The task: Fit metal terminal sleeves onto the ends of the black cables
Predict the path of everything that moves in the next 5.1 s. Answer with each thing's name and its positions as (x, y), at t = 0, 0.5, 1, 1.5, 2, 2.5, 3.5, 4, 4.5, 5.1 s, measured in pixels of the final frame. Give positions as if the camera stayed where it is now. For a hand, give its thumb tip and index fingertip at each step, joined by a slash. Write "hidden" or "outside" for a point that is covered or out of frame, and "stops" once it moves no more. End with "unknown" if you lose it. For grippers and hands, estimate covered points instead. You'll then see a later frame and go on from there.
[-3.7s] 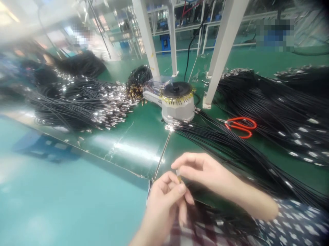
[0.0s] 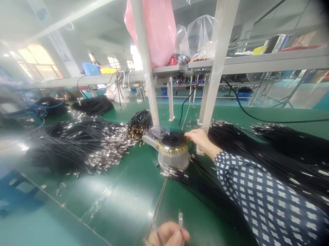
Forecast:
small yellow tape strip: hidden (186, 139) (181, 169) (183, 239) outside outside outside stops
small yellow tape strip: hidden hidden hidden (182, 226) (179, 228) (182, 231) (183, 232) (182, 231) (182, 230) (183, 233)
right hand: (185, 132)/(186, 132) (186, 132)/(186, 132) (182, 168)/(183, 169) (184, 242)/outside outside (182, 243)/outside outside (182, 245)/outside outside outside

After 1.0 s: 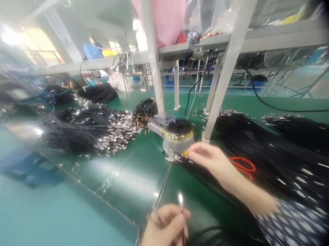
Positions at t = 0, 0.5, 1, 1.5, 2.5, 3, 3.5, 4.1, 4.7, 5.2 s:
small yellow tape strip: (186, 154) (187, 214) (185, 222) (185, 222) (185, 224) (185, 225) (185, 223) (185, 225) (183, 227) (183, 229)
small yellow tape strip: hidden (186, 203) (183, 205) (186, 208) (187, 208) (186, 207) (186, 206) (187, 209) (184, 214) (185, 209)
right hand: (188, 152)/(188, 153) (188, 216)/(193, 226) (185, 221)/(192, 230) (186, 217)/(193, 229) (187, 220)/(193, 231) (186, 219)/(193, 230) (186, 219)/(192, 234) (188, 220)/(193, 235) (185, 221)/(194, 243) (184, 225)/(191, 239)

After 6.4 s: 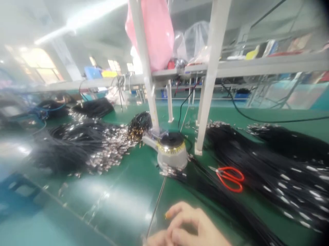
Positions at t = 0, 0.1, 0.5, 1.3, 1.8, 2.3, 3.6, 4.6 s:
small yellow tape strip: (167, 216) (168, 213) (173, 203) (193, 216) (197, 210) (192, 229) (188, 232) outside

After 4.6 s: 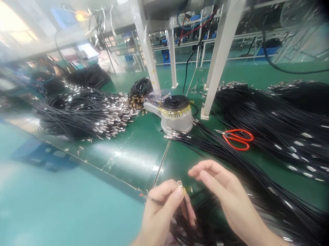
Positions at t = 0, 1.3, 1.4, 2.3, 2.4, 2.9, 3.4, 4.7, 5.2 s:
pair of black cables with metal plugs: (187, 216) (181, 221) (182, 221) (182, 220) (183, 220) (183, 224) (180, 223) (161, 206) (169, 198)
small yellow tape strip: (185, 191) (181, 190) (182, 190) (182, 187) (183, 188) (183, 192) (179, 187) hidden hidden
left hand: (184, 186)/(189, 209) (185, 189)/(179, 201) (185, 189)/(180, 201) (182, 185)/(188, 199) (184, 187)/(188, 199) (186, 195)/(183, 202) (180, 188)/(184, 203) (160, 172)/(161, 179) (161, 185)/(166, 190)
right hand: (197, 171)/(195, 176) (188, 181)/(188, 187) (184, 185)/(186, 192) (184, 184)/(192, 193) (184, 183)/(192, 193) (183, 189)/(192, 196) (181, 182)/(187, 189) (153, 237)/(157, 237) (191, 103)/(190, 108)

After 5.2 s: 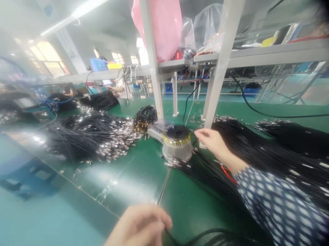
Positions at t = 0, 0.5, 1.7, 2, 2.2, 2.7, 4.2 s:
pair of black cables with metal plugs: (172, 239) (176, 238) outside outside outside outside outside
small yellow tape strip: hidden (188, 133) (179, 213) (179, 214) (179, 213) (178, 214) (175, 218)
left hand: (165, 222)/(169, 228) (173, 209)/(171, 218) (185, 224)/(183, 229) (185, 224)/(183, 231) (183, 217)/(183, 225) (177, 210)/(179, 228) (181, 221)/(181, 235)
right hand: (193, 136)/(191, 140) (189, 132)/(190, 134) (178, 209)/(186, 219) (179, 210)/(186, 219) (179, 210)/(186, 218) (182, 207)/(181, 215) (172, 214)/(181, 226)

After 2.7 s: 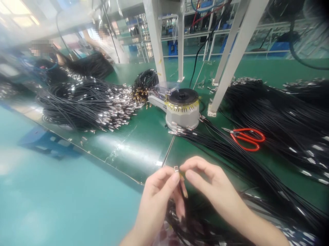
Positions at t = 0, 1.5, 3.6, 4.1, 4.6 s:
pair of black cables with metal plugs: (184, 204) (185, 212) (193, 190) (184, 192) (185, 184)
left hand: (180, 173)/(182, 187) (184, 182)/(184, 193) (160, 153)/(157, 157) (161, 180)/(165, 177) (154, 165)/(156, 159)
right hand: (185, 170)/(185, 177) (175, 177)/(184, 187) outside (222, 213)/(221, 219) (206, 217)/(209, 228)

